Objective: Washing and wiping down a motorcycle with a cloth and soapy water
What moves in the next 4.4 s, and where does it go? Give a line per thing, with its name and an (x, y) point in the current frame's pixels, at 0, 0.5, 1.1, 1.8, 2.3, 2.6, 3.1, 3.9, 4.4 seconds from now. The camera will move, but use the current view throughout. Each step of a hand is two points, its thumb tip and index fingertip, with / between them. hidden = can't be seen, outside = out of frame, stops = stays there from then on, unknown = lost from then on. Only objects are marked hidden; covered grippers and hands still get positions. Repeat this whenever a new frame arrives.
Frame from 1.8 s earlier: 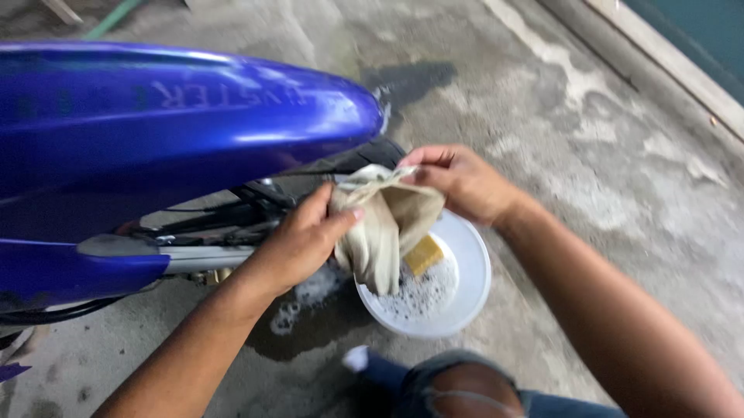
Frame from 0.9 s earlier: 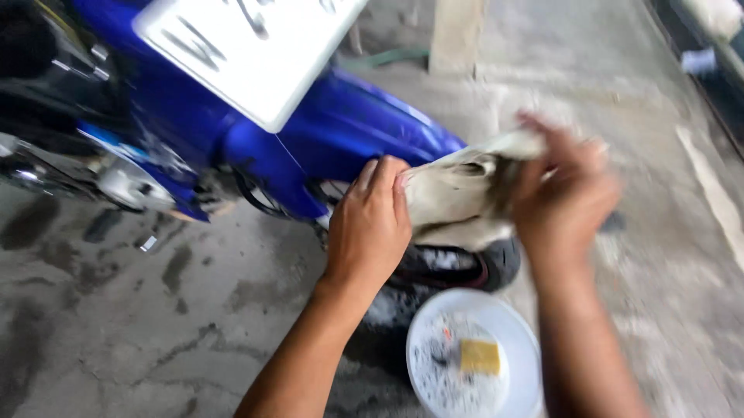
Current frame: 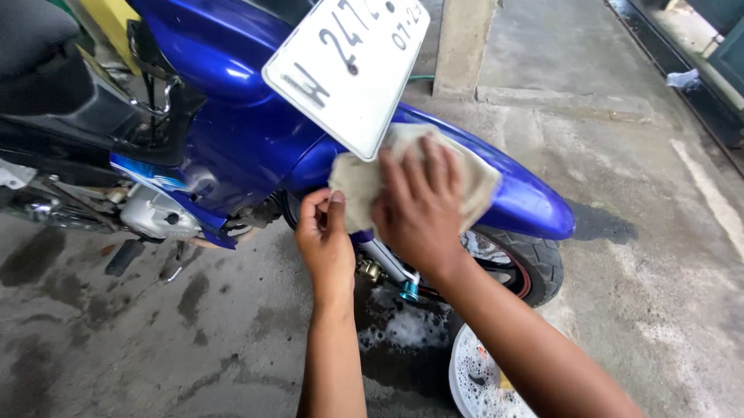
beige cleaning cloth: (413, 174) (402, 182) (486, 192) (460, 178) (361, 174) (385, 187) (363, 202) (347, 202) (372, 221)
left hand: (344, 197)/(337, 194) (335, 197)/(334, 194) (411, 215)/(410, 216) (356, 215)/(349, 211) (341, 204)/(325, 186) (332, 208)/(334, 205) (331, 220)/(335, 220) (304, 217)/(305, 205) (324, 221)/(326, 205)
right hand: (382, 192)/(377, 148) (372, 201)/(357, 158) (461, 205)/(496, 158) (443, 198)/(483, 157) (330, 204)/(314, 163) (354, 212)/(358, 159) (347, 237)/(329, 205) (327, 231)/(312, 198) (351, 252)/(332, 225)

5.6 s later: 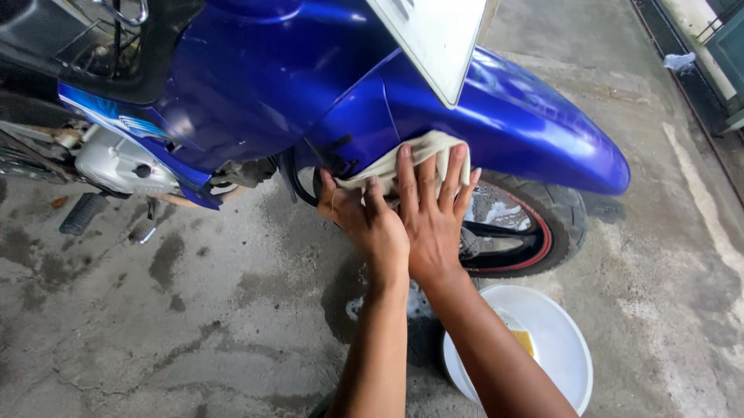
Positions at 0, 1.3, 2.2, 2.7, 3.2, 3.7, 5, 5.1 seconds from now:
beige cleaning cloth: (413, 163) (409, 116) (389, 136) (365, 170) (365, 205) (369, 231) (400, 179) (377, 170)
left hand: (375, 181)/(326, 171) (387, 191)/(354, 153) (339, 181)/(322, 164) (352, 177)/(350, 169) (345, 175)/(360, 198) (358, 148)/(350, 133) (317, 168)/(311, 147) (308, 179)/(320, 157)
right hand: (393, 190)/(396, 148) (346, 149)/(337, 102) (338, 179)/(344, 110) (383, 185)/(352, 155) (362, 144)/(358, 167) (359, 156)/(348, 185) (422, 177)/(419, 153) (381, 204)/(362, 188)

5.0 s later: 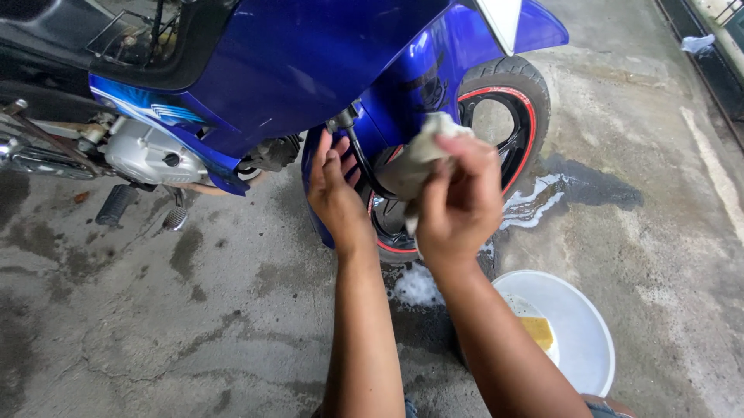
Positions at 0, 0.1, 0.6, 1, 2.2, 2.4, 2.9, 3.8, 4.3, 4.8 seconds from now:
beige cleaning cloth: (418, 163) (395, 154) (353, 179) (382, 204) (425, 186) (433, 182) (437, 180) (435, 179) (436, 177) (399, 187)
left hand: (331, 155)/(325, 134) (322, 166)/(334, 144) (283, 173)/(280, 159) (281, 180)/(284, 169) (361, 173)/(343, 124) (373, 170)/(354, 121) (369, 163)/(354, 111) (375, 164)/(368, 97) (374, 161)/(367, 94) (367, 151)/(363, 97)
right hand: (441, 161)/(438, 136) (399, 189)/(381, 172) (310, 201)/(288, 168) (317, 225)/(298, 192) (359, 136)/(359, 107) (374, 125)/(372, 92) (376, 125)/(380, 84) (374, 120)/(377, 81) (375, 120)/(376, 84) (414, 135)/(410, 111)

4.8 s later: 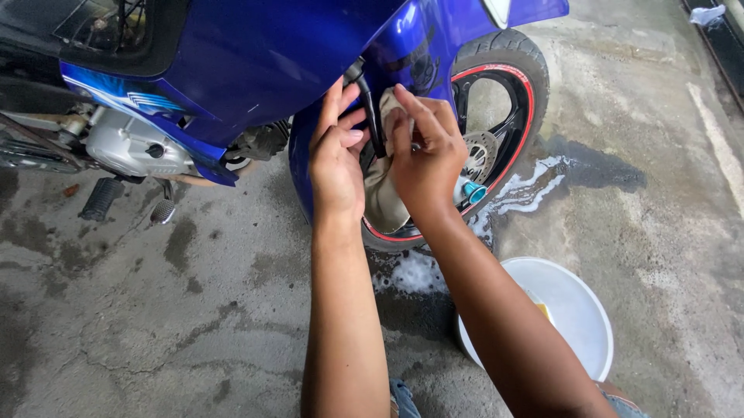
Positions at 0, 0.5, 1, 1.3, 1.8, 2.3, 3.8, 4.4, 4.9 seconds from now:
beige cleaning cloth: (386, 174) (394, 181) (364, 195) (337, 175) (344, 217) (359, 217) (366, 228) (343, 213) (436, 225)
left hand: (351, 136)/(347, 78) (357, 131)/(345, 80) (235, 178)/(228, 154) (245, 179)/(244, 160) (253, 171)/(254, 152) (231, 178)/(230, 165) (226, 190)/(220, 182) (282, 167)/(295, 148) (380, 203)/(382, 206)
right hand: (402, 118)/(396, 92) (410, 139)/(405, 118) (313, 178)/(287, 146) (300, 178)/(291, 131) (283, 144)/(297, 100) (302, 231)/(293, 226) (324, 237)/(308, 224) (317, 230)/(310, 210) (465, 148)/(458, 134)

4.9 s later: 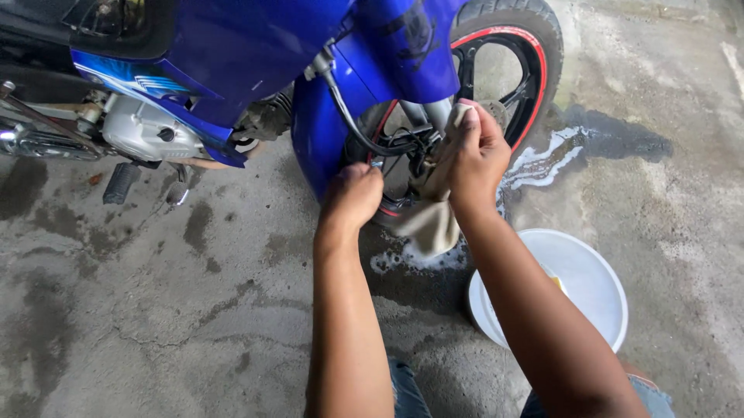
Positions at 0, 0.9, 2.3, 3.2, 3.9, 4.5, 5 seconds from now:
beige cleaning cloth: (436, 197) (413, 184) (442, 181) (461, 171) (419, 118) (336, 35) outside
left hand: (379, 178)/(383, 182) (424, 199)/(403, 179) (431, 134)/(434, 137) (450, 157)/(442, 160) (388, 138)/(355, 109) (350, 56)/(330, 40) (242, 19)/outside
right hand: (463, 117)/(456, 101) (429, 136)/(426, 142) (463, 129)/(458, 148) (490, 126)/(483, 117) (428, 144)/(437, 100) (369, 53)/outside outside

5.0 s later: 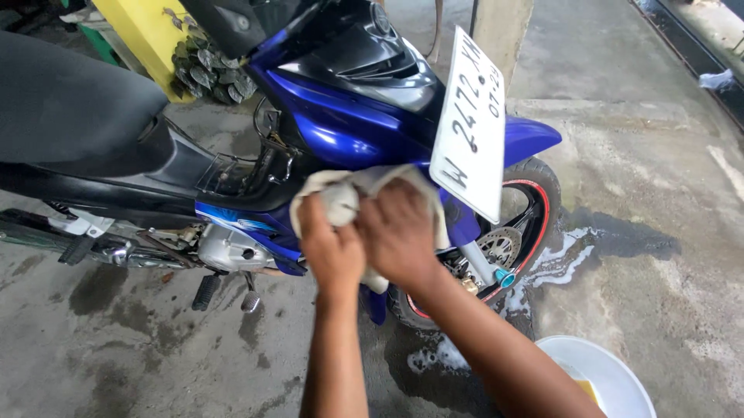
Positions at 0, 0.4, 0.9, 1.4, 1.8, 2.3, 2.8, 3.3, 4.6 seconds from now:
beige cleaning cloth: (363, 209) (347, 206) (368, 210) (356, 215) (378, 212) (367, 195) (370, 198) (327, 174) (364, 228)
left hand: (341, 214)/(323, 190) (404, 213)/(409, 200) (371, 221)/(371, 208) (335, 220)/(323, 199) (397, 230)/(397, 207) (362, 205)/(341, 180) (383, 217)/(371, 186) (334, 179)/(302, 143) (400, 241)/(378, 217)
right hand: (355, 214)/(357, 197) (413, 227)/(426, 212) (388, 221)/(393, 205) (350, 240)/(352, 216) (422, 229)/(426, 216) (371, 214)/(360, 184) (386, 221)/(394, 188) (340, 203)/(329, 178) (396, 252)/(392, 225)

